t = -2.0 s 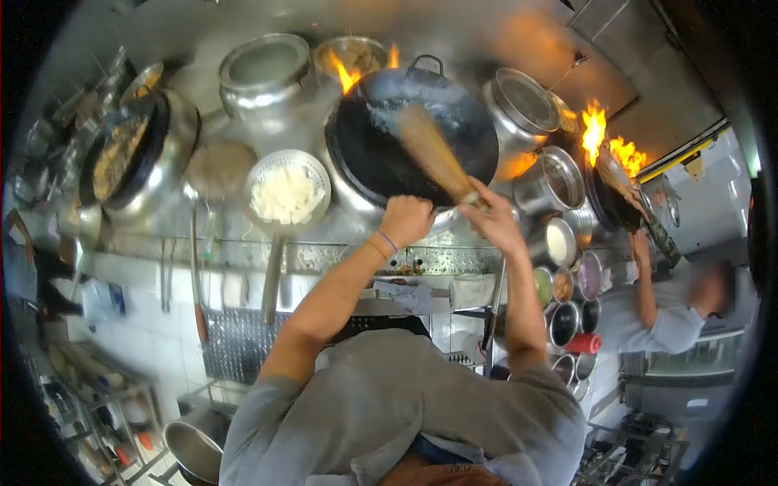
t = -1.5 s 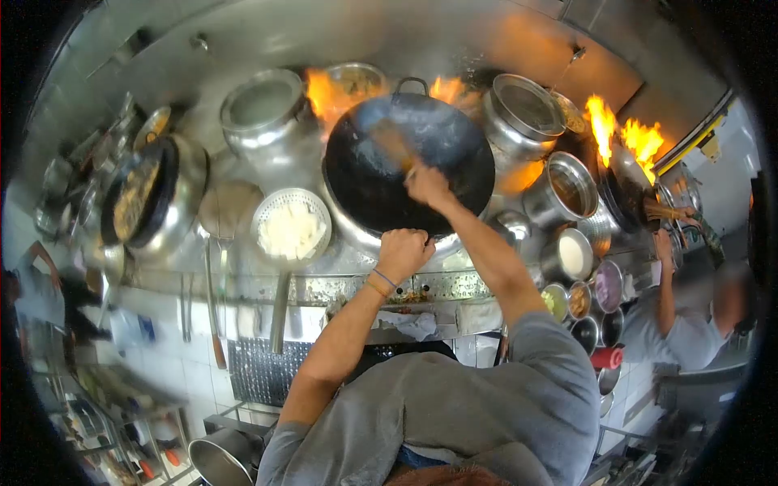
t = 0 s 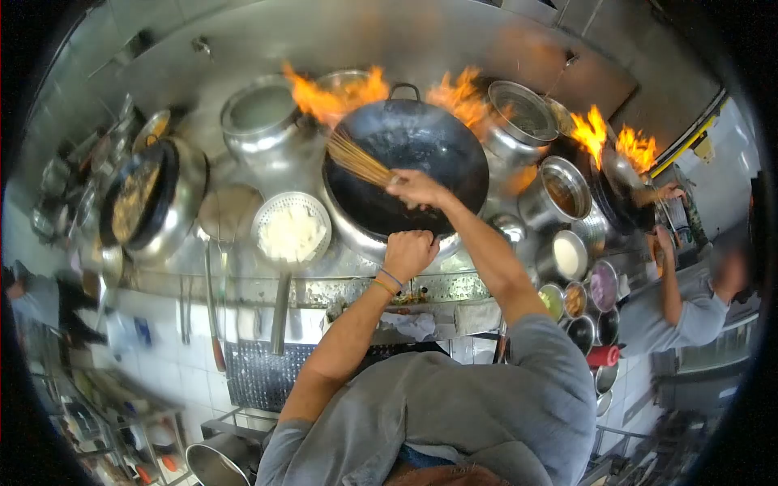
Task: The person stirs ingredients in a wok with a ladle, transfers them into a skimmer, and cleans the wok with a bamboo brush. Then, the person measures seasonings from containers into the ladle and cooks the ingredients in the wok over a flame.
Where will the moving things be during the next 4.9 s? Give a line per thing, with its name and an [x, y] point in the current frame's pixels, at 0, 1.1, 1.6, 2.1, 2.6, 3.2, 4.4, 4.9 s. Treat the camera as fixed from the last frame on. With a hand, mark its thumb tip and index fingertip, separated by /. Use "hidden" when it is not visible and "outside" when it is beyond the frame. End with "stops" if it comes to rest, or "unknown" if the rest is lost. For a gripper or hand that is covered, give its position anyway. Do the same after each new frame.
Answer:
bamboo wok brush: [368, 165] [472, 131] [465, 125] [458, 134] [442, 147] [391, 207] [484, 271] [485, 276]
long steel ladle with dark grip: [507, 239] [507, 239] [507, 239] [507, 239] [507, 239] [507, 239] [507, 239] [500, 289]
right hand: [395, 187]/[400, 170] [469, 165]/[478, 165] [463, 158]/[471, 159] [451, 168]/[461, 158] [441, 175]/[450, 165] [426, 220]/[427, 215] [480, 301]/[494, 289] [484, 333]/[497, 324]

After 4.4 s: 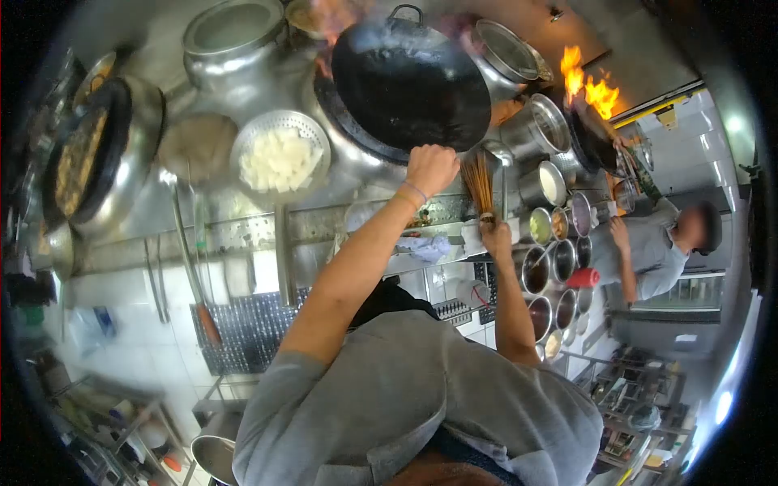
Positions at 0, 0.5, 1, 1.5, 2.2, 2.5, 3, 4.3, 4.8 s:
black wok: [411, 87] [410, 85] [426, 121] [414, 86] stops
long steel ladle with dark grip: [503, 188] [506, 207] [511, 210] [511, 210] [501, 207] [504, 206] [504, 202] [552, 202] [576, 169]
left hand: [459, 163]/[445, 165] [454, 157]/[440, 161] [532, 166]/[500, 164] [463, 174]/[444, 178] [464, 160]/[450, 157] [500, 257]/[490, 257] [432, 256]/[432, 260] [346, 300]/[341, 299] [332, 310]/[327, 309]
right hand: [482, 222]/[492, 211] [489, 254]/[499, 244] [484, 276]/[491, 263] [496, 274]/[501, 263] [491, 271]/[502, 255] [489, 270]/[506, 252] [492, 269]/[508, 247] [528, 259]/[526, 254] [574, 190]/[572, 196]

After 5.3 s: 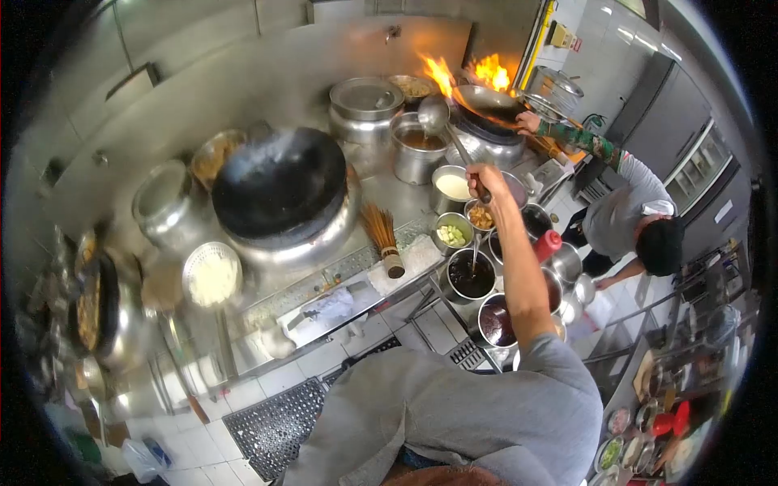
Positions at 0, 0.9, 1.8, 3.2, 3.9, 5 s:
long steel ladle with dark grip: [457, 146] [323, 199] [319, 201] [337, 203] [305, 192] [280, 195]
left hand: [329, 392]/[328, 395] [334, 393]/[332, 395] [334, 371]/[335, 370] outside outside [203, 431]/[200, 431]
right hand: [470, 167]/[469, 171] [351, 221]/[351, 226] [345, 226]/[349, 226] [361, 242]/[357, 223] [334, 225]/[332, 214] [270, 258]/[277, 247]

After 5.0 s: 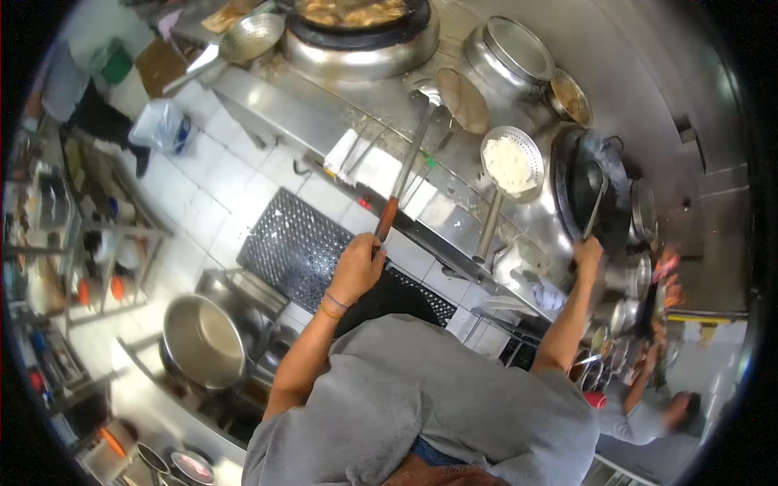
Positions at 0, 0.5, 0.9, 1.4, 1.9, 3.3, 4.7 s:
fine mesh skimmer with green band: [459, 102] [459, 102] [459, 102] [501, 56] outside [328, 2] outside
perforated steel skimmer: [250, 39] [250, 39] [250, 39] [250, 39] [250, 39] [250, 39] [235, 23]
golden fried food pieces: [353, 11] [353, 11] [353, 11] [353, 11] [353, 11] outside [244, 3]
left hand: [383, 252]/[376, 246] [390, 232]/[375, 225] [388, 227]/[373, 220] [317, 196]/[319, 195] [279, 175]/[279, 173] [256, 176]/[255, 176] [214, 75]/[210, 76]
right hand: [579, 241]/[584, 240] [567, 221]/[580, 213] [416, 179]/[441, 162] [467, 146]/[476, 137] [387, 20]/[385, 9] [339, 35]/[335, 31] [299, 19]/[297, 20]

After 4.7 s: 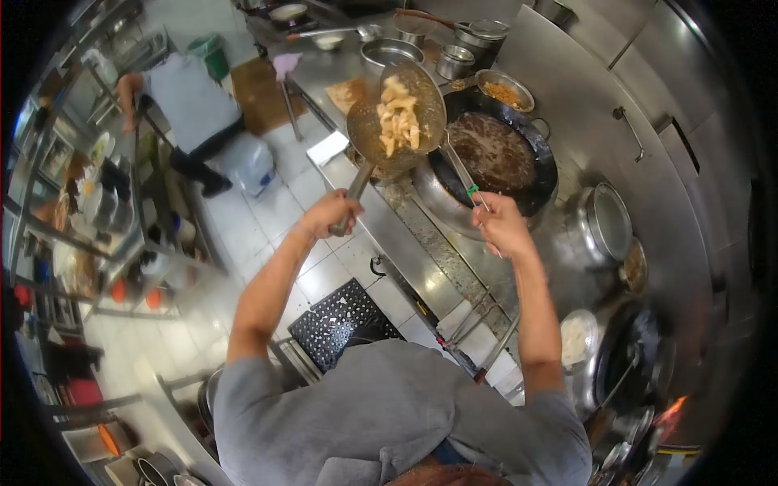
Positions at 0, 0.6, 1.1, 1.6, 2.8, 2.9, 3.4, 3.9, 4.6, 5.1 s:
fine mesh skimmer with green band: [413, 109] [546, 112] [516, 153] [484, 127] [482, 161] [480, 156] [649, 175] [637, 272] [548, 281] [548, 283]
golden fried food pieces: [397, 117] [381, 150] stops
left hand: [360, 210]/[354, 207] [360, 206]/[357, 209] [327, 256]/[339, 260] [316, 290]/[320, 291] [327, 344]/[327, 346] [329, 346]/[330, 348] [337, 313]/[339, 314] [333, 368]/[330, 367] [299, 252]/[301, 249] [342, 341]/[339, 339]
right hand: [478, 212]/[471, 203] [555, 212]/[553, 203] [529, 223]/[525, 216] [507, 202]/[502, 194] [524, 253]/[515, 241] [515, 255]/[507, 241] [632, 285]/[631, 271] [625, 300]/[627, 298] [508, 361]/[520, 357] [441, 426]/[443, 425]

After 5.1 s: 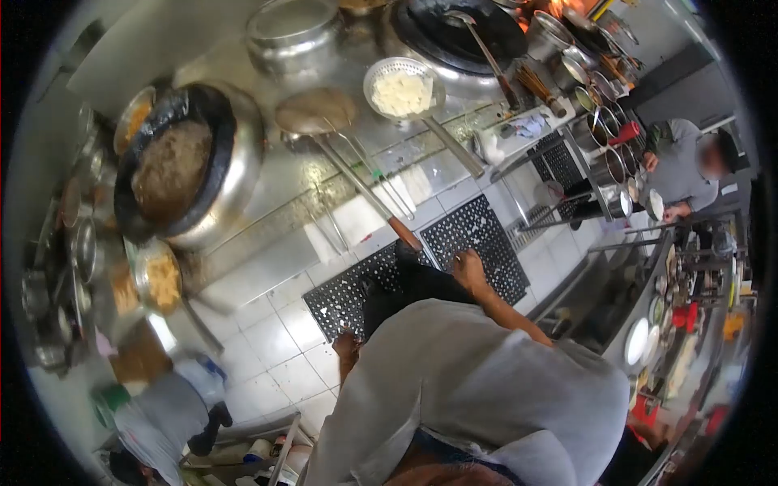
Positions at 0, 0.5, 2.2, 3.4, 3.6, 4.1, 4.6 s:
long steel ladle with dark grip: [486, 53] [486, 53] [499, 25] [429, 413] [435, 420] [430, 426] [349, 46]
left hand: [350, 336]/[349, 337] [332, 348]/[335, 348] [412, 342]/[414, 341] [527, 356]/[527, 353] [538, 348]/[537, 346] [489, 369]/[491, 367] [461, 352]/[458, 355]
right hand: [456, 264]/[456, 260] [485, 301]/[486, 302] [517, 93]/[515, 87] [443, 396]/[439, 391] [449, 402]/[451, 398] [469, 385]/[453, 389] [413, 81]/[405, 82]

